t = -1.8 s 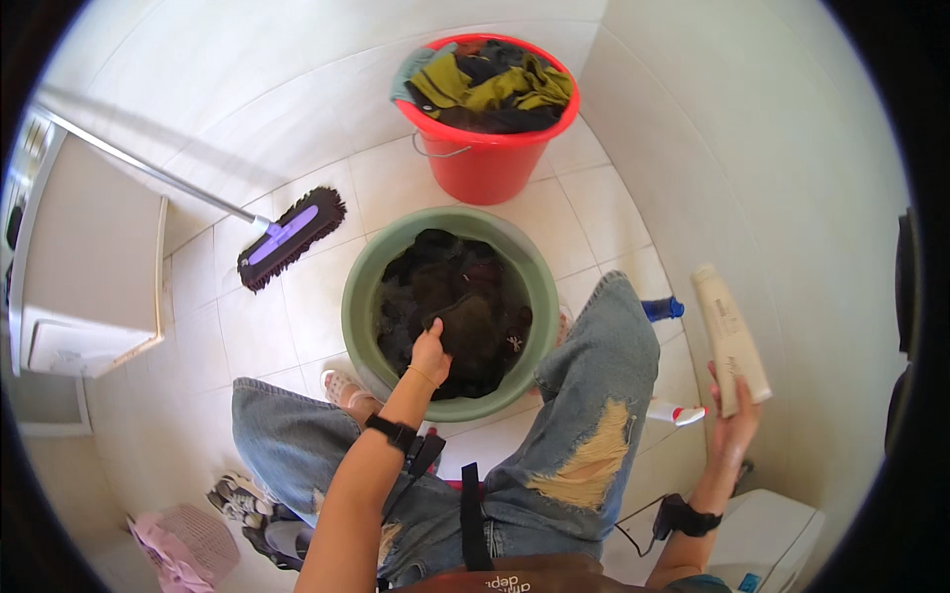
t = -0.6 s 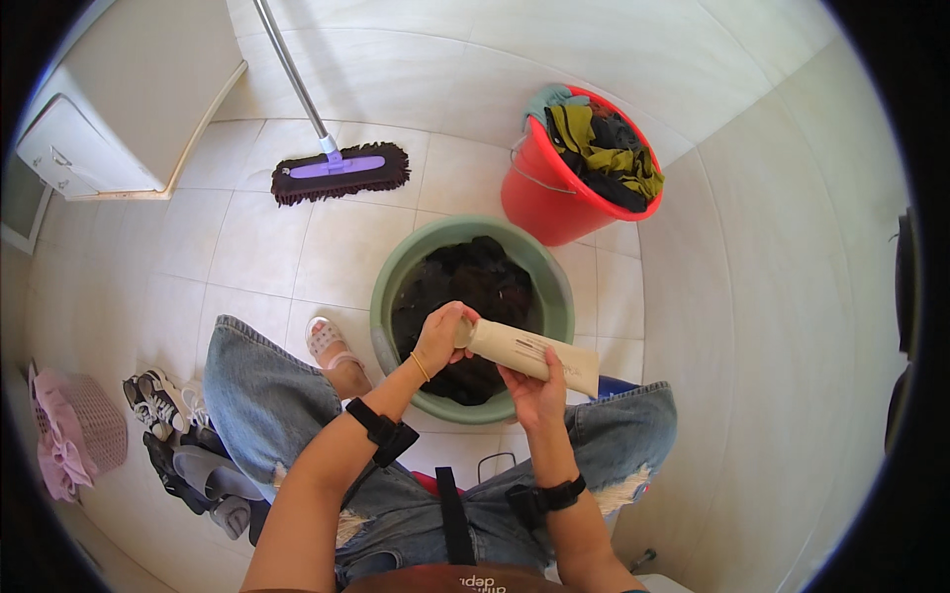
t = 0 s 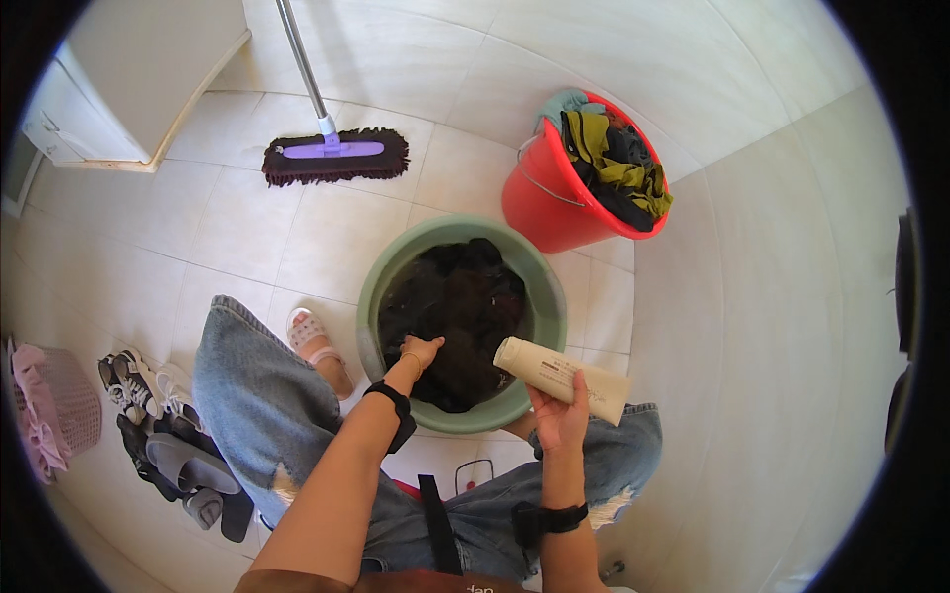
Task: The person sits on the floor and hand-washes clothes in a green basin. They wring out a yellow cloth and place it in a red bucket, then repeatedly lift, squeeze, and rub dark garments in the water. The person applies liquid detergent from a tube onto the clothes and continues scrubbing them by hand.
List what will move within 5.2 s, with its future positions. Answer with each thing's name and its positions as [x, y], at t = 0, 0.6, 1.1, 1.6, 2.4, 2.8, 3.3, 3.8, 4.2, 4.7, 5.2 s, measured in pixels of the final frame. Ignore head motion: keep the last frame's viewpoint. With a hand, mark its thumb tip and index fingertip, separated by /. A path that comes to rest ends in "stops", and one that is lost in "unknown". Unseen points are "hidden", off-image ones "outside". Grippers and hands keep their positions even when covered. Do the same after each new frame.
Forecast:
cream detergent tube: [563, 378] [583, 373] [567, 375] [583, 393] [583, 378] [589, 379] [587, 373] [546, 390] [552, 400] [605, 376] [675, 410]
dark olive-brown garment: [457, 353] [479, 357] [473, 364] [476, 362] [469, 369] [485, 374] [462, 368] [445, 371] [446, 368] [443, 359] [433, 354]
left hand: [441, 336]/[413, 338] [473, 331]/[487, 326] [470, 336]/[497, 340] [459, 330]/[488, 333] [458, 343]/[480, 342] [464, 371]/[465, 370] [448, 355]/[446, 350] [444, 340]/[433, 358] [433, 334]/[424, 348] [417, 327]/[407, 340] [416, 321]/[403, 338]
right hand: [581, 373]/[564, 362] [591, 369]/[584, 358] [571, 366]/[576, 354] [580, 382]/[590, 371] [585, 370]/[594, 360] [598, 373]/[592, 361] [599, 368]/[587, 355] [540, 385]/[551, 372] [541, 394]/[549, 383] [612, 371]/[604, 362] [684, 411]/[674, 399]

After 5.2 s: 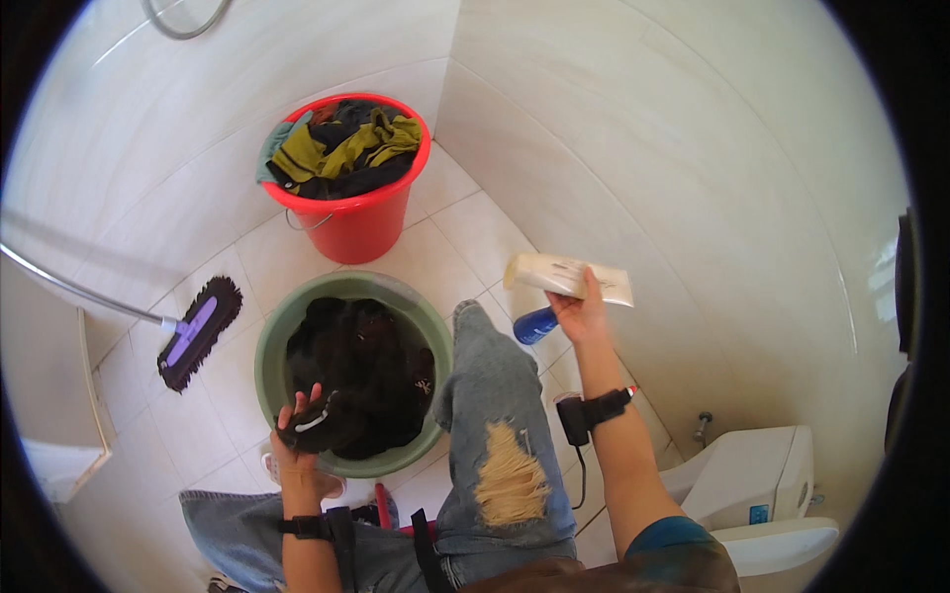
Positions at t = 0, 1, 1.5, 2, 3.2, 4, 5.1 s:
cream detergent tube: [570, 279] [471, 300] stops
dark olive-brown garment: [315, 424] [323, 398] [318, 414] [355, 417] [347, 414] [346, 419] [342, 406]
left hand: [283, 412]/[284, 431] [290, 377]/[291, 384] [297, 409]/[289, 401] [353, 423]/[354, 409] [342, 395]/[324, 391] [347, 403]/[345, 418] [347, 408]/[336, 410]
right hand: [588, 268]/[572, 265] [477, 281]/[462, 269] [350, 379]/[336, 391] [349, 381]/[346, 395] [336, 390]/[332, 397] [341, 408]/[336, 412] [347, 402]/[348, 400]

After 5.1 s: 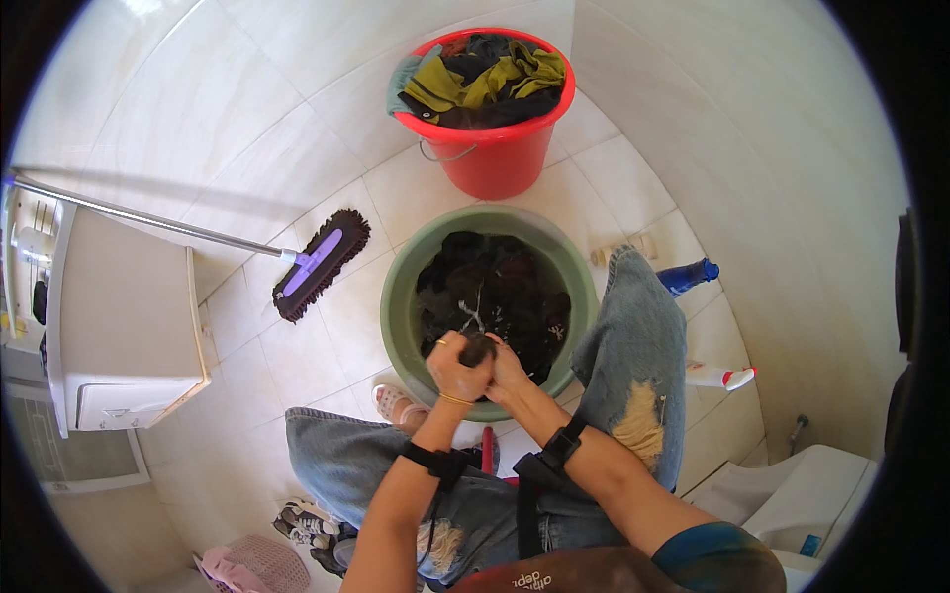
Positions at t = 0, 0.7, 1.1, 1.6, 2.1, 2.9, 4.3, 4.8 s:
dark olive-brown garment: [475, 348] [446, 367] [442, 359] [463, 367] [438, 355] [458, 367] [480, 361] [471, 364]
left hand: [482, 352]/[469, 353] [408, 320]/[415, 334] [410, 314]/[417, 328] [461, 348]/[456, 364] [399, 328]/[402, 329] [424, 321]/[439, 325] [471, 372]/[476, 336] [445, 331]/[448, 340]
right hand: [479, 344]/[481, 342] [456, 346]/[464, 350] [456, 347]/[454, 352] [461, 346]/[461, 352] [462, 337]/[461, 342] [469, 345]/[461, 341] [474, 335]/[461, 340] [473, 336]/[476, 338]

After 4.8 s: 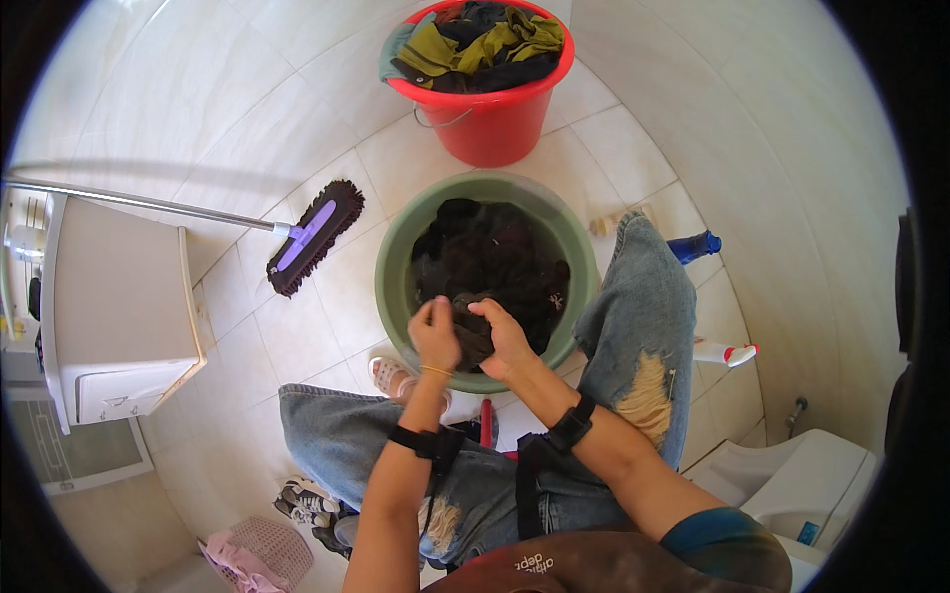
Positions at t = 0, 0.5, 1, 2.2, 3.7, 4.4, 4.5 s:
left hand: [441, 300]/[445, 309] [502, 331]/[489, 332] [452, 303]/[457, 322] [450, 309]/[445, 304] [507, 331]/[496, 332] [492, 344]/[461, 305] [491, 349]/[462, 307]
right hand: [470, 305]/[473, 306] [467, 316]/[460, 322] [464, 317]/[474, 323] [474, 308]/[482, 311] [474, 311]/[486, 305] [476, 301]/[466, 299] [481, 297]/[470, 293]

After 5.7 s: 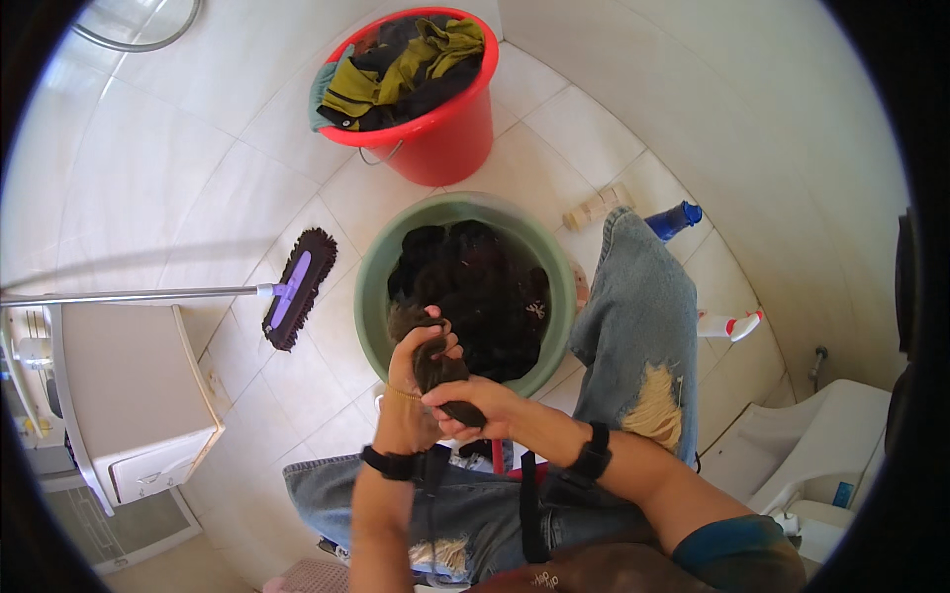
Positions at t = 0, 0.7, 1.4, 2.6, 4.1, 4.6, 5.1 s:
cream detergent tube: [597, 206] [597, 206] [597, 206] [597, 206] [606, 217] [620, 179] [492, 306]
dark olive-brown garment: [441, 372] [450, 350] [447, 347] [449, 336] [489, 351] [486, 344] [453, 373]
left hand: [428, 332]/[433, 311] [438, 346]/[443, 346] [464, 393]/[452, 369] [434, 388]/[442, 366] [490, 434]/[485, 423] [484, 426]/[478, 415] [455, 411]/[453, 414]
right hand: [434, 393]/[434, 404] [448, 398]/[464, 369] [458, 318]/[469, 320] [434, 398]/[452, 383] [592, 212]/[602, 222] [606, 176]/[608, 180] [485, 301]/[484, 302]

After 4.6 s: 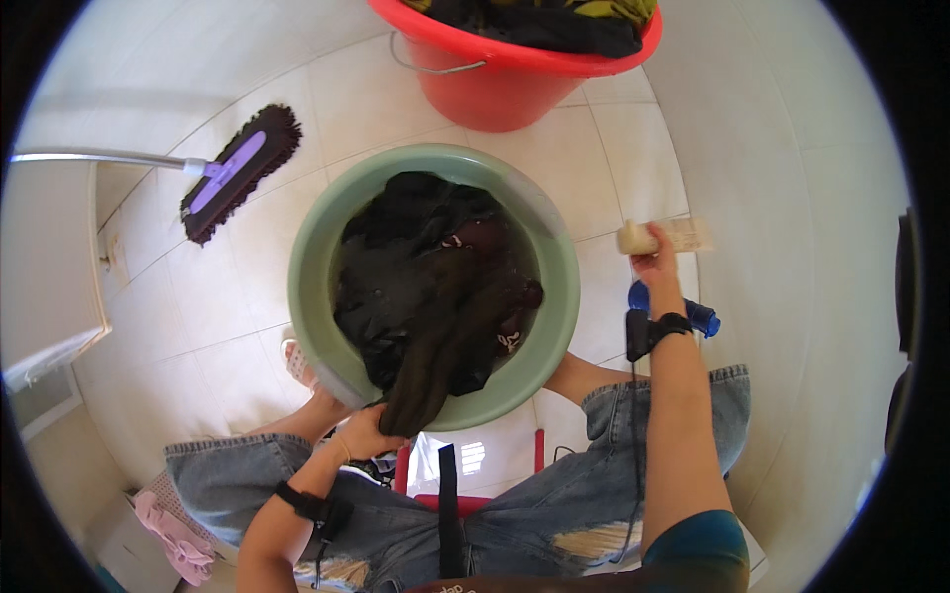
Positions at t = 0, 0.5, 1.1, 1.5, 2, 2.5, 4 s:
cream detergent tube: [663, 237] [485, 336] [442, 349] [462, 329] [612, 262] [618, 248] [618, 248]
dark olive-brown garment: [438, 344] [392, 374] [384, 392] [389, 390] [418, 361] [411, 362] [448, 358]
left hand: [406, 442]/[401, 420] [379, 418]/[375, 416] [382, 428]/[384, 413] [380, 428]/[380, 416] [375, 431]/[371, 423] [371, 438]/[371, 417] [444, 383]/[431, 376]
right hand: [651, 223]/[648, 226] [478, 328]/[470, 318] [419, 353]/[430, 341] [441, 329]/[460, 324] [617, 256]/[600, 246] [615, 256]/[618, 256] [442, 364]/[421, 365]

